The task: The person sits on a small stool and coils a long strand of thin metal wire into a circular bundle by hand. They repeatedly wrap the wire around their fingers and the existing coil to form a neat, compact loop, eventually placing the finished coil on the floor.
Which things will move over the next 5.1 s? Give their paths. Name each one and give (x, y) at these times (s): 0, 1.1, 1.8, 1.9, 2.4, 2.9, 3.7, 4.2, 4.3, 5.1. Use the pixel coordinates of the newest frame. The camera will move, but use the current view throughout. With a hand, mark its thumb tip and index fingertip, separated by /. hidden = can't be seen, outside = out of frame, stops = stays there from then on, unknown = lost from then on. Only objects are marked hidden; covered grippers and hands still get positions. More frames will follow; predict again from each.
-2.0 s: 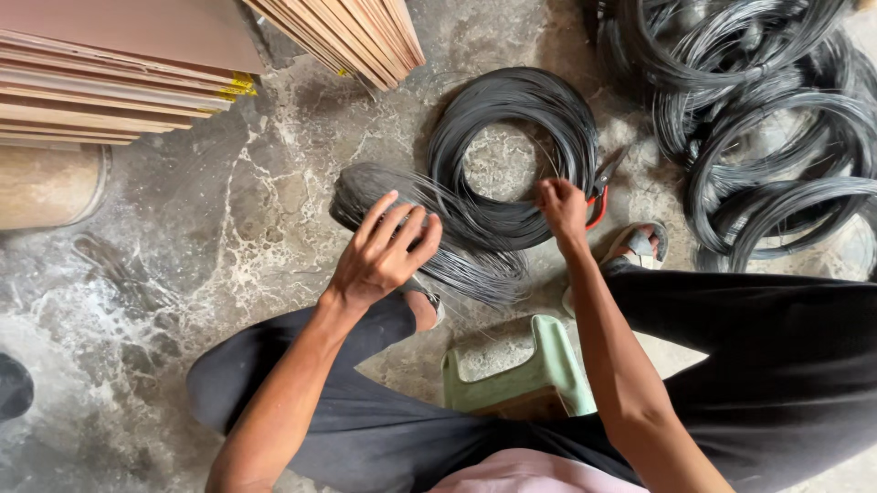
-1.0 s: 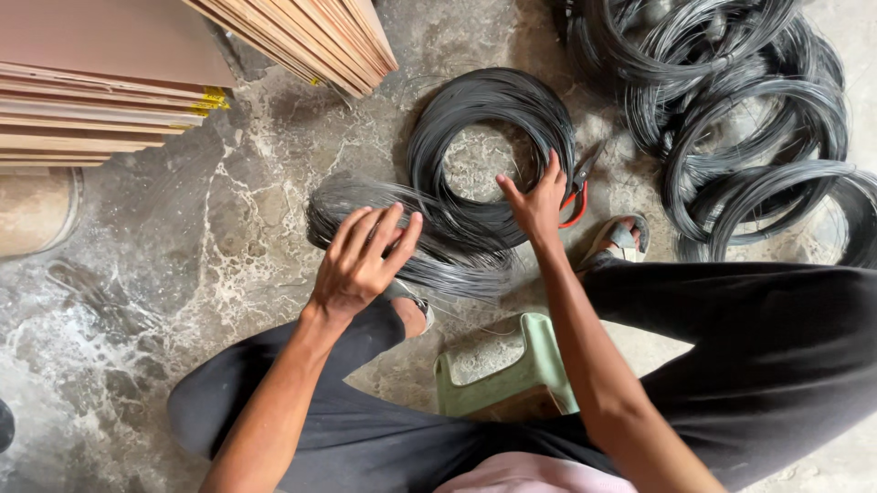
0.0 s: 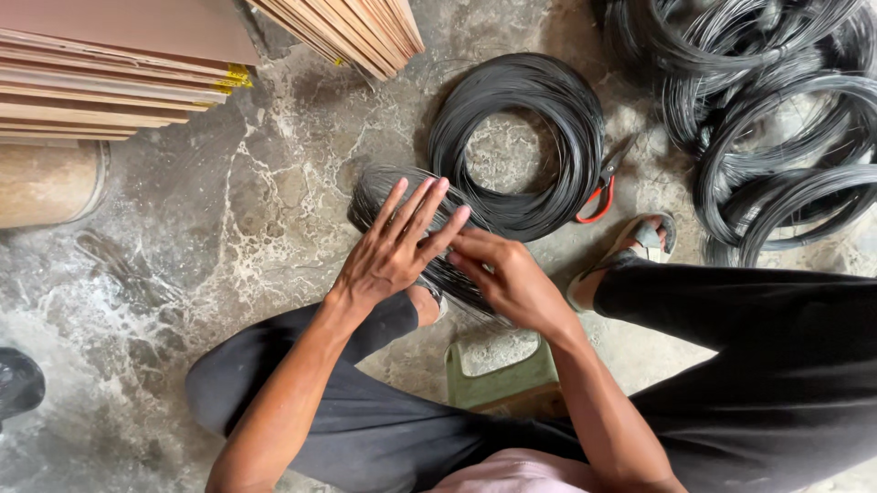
loose coil of thin silver wire: (428, 244) (405, 237) (377, 227) (376, 226) (377, 217) (381, 218) (376, 222) (384, 223) (382, 223) (371, 225)
left hand: (435, 238)/(470, 210) (382, 237)/(405, 225) (345, 225)/(355, 222) (341, 221)/(351, 220) (353, 231)/(344, 204) (358, 224)/(350, 195) (357, 219)/(346, 187) (355, 216)/(348, 185) (355, 215)/(344, 186) (320, 212)/(318, 193)
right hand: (446, 261)/(428, 250) (524, 203)/(541, 220) (486, 222)/(486, 254) (473, 220)/(492, 252) (502, 230)/(495, 248) (512, 231)/(509, 236) (542, 196)/(548, 194) (547, 192)/(585, 178) (544, 185)/(579, 181) (484, 255)/(487, 282)

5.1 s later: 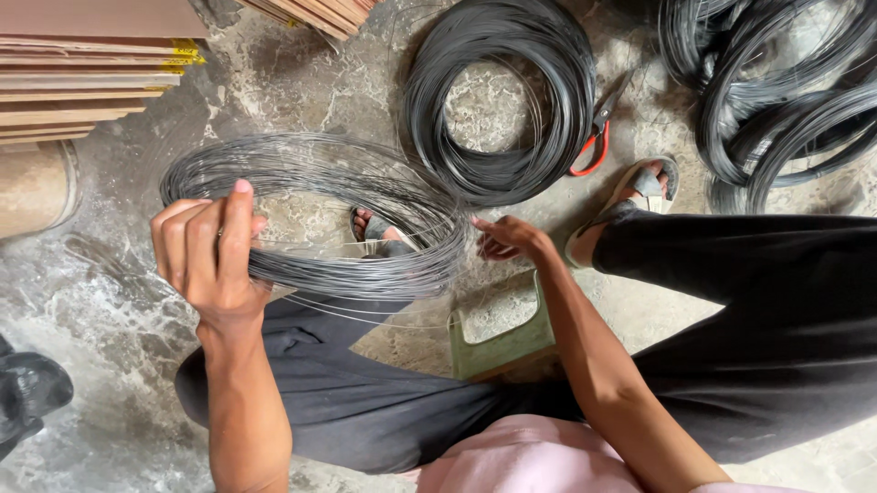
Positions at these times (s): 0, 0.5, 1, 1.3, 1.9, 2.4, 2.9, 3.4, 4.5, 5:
loose coil of thin silver wire: (312, 219) (285, 232) (297, 212) (306, 226) (314, 232) (368, 248) (367, 232) (354, 226) (350, 213) (334, 184)
left hand: (247, 213)/(244, 190) (174, 237)/(166, 196) (169, 222)/(173, 179) (151, 228)/(154, 192) (171, 215)/(190, 192) (323, 241)/(349, 222) (369, 234)/(360, 213) (345, 213)/(330, 179) (342, 219)/(318, 193) (336, 202)/(313, 180)
right hand: (472, 220)/(477, 247) (431, 224)/(422, 209) (462, 199)/(459, 202) (485, 184)/(485, 190) (525, 165)/(517, 165) (536, 152)/(536, 151) (491, 152)/(479, 141) (432, 249)/(405, 235) (478, 141)/(528, 107) (508, 126)/(524, 130)

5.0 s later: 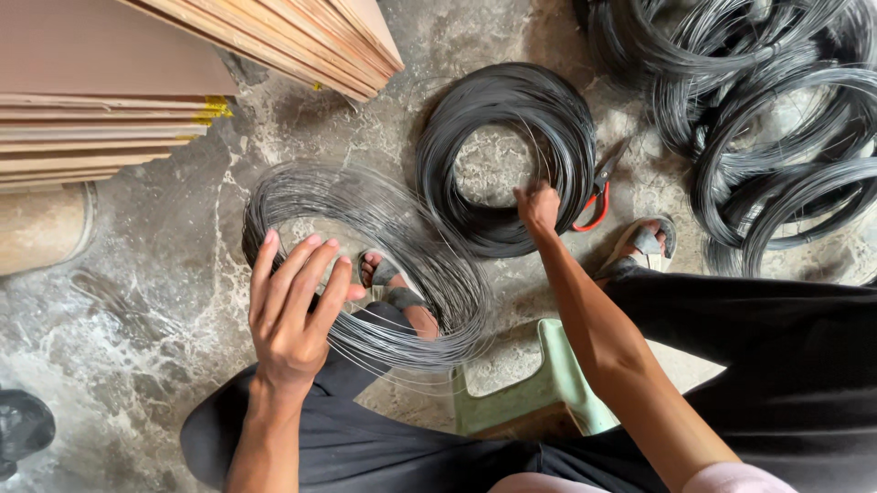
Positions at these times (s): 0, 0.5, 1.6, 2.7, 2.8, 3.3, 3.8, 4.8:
loose coil of thin silver wire: (367, 267) (386, 296) (389, 306) (394, 272) (393, 272) (384, 298) (399, 334) (396, 287)
left hand: (368, 285)/(348, 263) (388, 293)/(370, 276) (399, 300)/(361, 301) (393, 287)/(376, 260) (390, 287)/(373, 260) (398, 307)/(383, 281) (390, 323)/(405, 298) (388, 285)/(378, 266)
right hand: (513, 189)/(528, 193) (529, 190)/(532, 194) (434, 305)/(462, 245) (558, 178)/(567, 176) (560, 178)/(565, 179) (513, 193)/(517, 192) (396, 380)/(390, 365) (544, 190)/(561, 183)

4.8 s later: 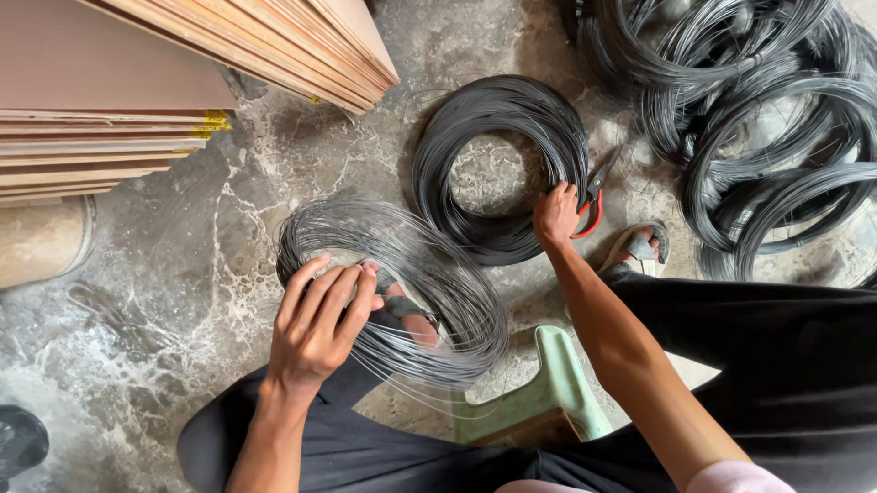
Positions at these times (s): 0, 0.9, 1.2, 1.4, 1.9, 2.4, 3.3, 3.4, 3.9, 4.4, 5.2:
loose coil of thin silver wire: (392, 292) (390, 317) (389, 312) (392, 310) (394, 305) (395, 298) (391, 306) (394, 305) (399, 300) (391, 293) (378, 326)
left hand: (384, 290)/(374, 271) (380, 307)/(388, 291) (382, 312)/(406, 287) (397, 309)/(405, 282) (389, 303)/(397, 289) (382, 295)/(401, 276) (391, 302)/(392, 284) (398, 307)/(394, 281) (371, 292)/(397, 281) (391, 288)/(392, 281) (376, 309)/(406, 294)
right hand: (540, 196)/(557, 190) (467, 255)/(465, 252) (415, 330)/(404, 321) (421, 347)/(404, 338) (510, 197)/(511, 192) (451, 254)/(440, 247) (536, 191)/(530, 193) (523, 194)/(513, 192) (426, 335)/(400, 312) (510, 219)/(541, 208) (435, 314)/(420, 303)

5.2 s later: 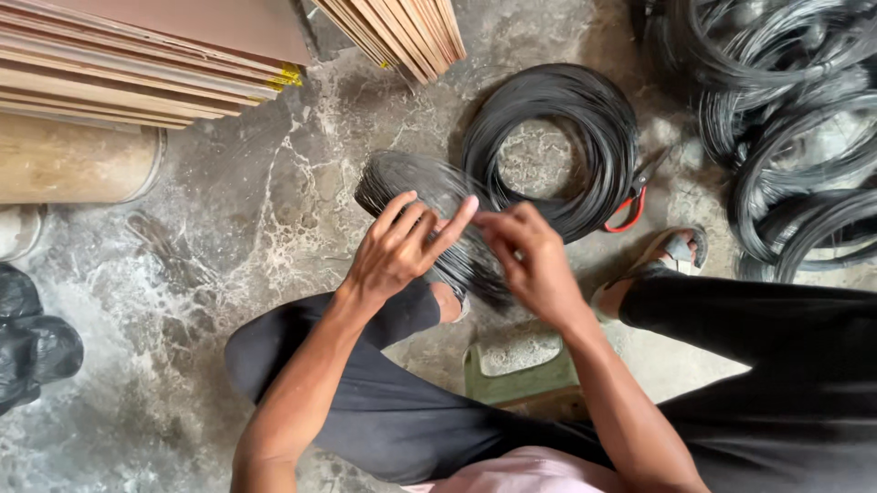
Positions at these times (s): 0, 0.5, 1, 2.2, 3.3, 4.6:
loose coil of thin silver wire: (438, 230) (467, 223) (467, 200) (458, 226) (475, 199) (467, 227)
left hand: (438, 216)/(469, 203) (470, 211)/(461, 204) (471, 206)/(460, 199) (456, 215)/(472, 207) (480, 204)/(457, 203) (467, 214)/(480, 200)
right hand: (487, 236)/(476, 223) (558, 181)/(583, 181) (587, 182)/(601, 177) (485, 236)/(489, 226) (582, 180)/(608, 157) (508, 208)/(508, 202)

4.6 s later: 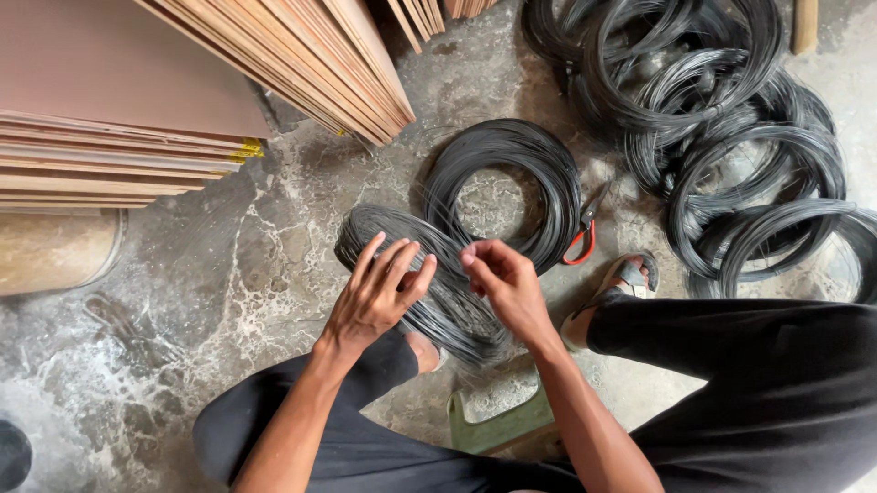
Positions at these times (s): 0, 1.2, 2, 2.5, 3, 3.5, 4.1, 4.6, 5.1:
loose coil of thin silver wire: (422, 283) (428, 275) (429, 258) (426, 269) (432, 268) (432, 266) (433, 273) (411, 266) (432, 266)
left hand: (421, 271)/(431, 258) (420, 265)/(427, 262) (421, 256)/(428, 255) (417, 263)/(432, 254) (436, 272)/(419, 267) (442, 275)/(424, 272) (428, 272)/(420, 272) (410, 259)/(412, 252) (432, 258)/(409, 254)
right hand: (461, 259)/(462, 253) (527, 231)/(573, 211) (545, 207)/(536, 205) (442, 292)/(431, 282) (511, 234)/(564, 199) (540, 201)/(534, 199) (457, 290)/(434, 275) (440, 295)/(419, 277) (516, 227)/(571, 195)

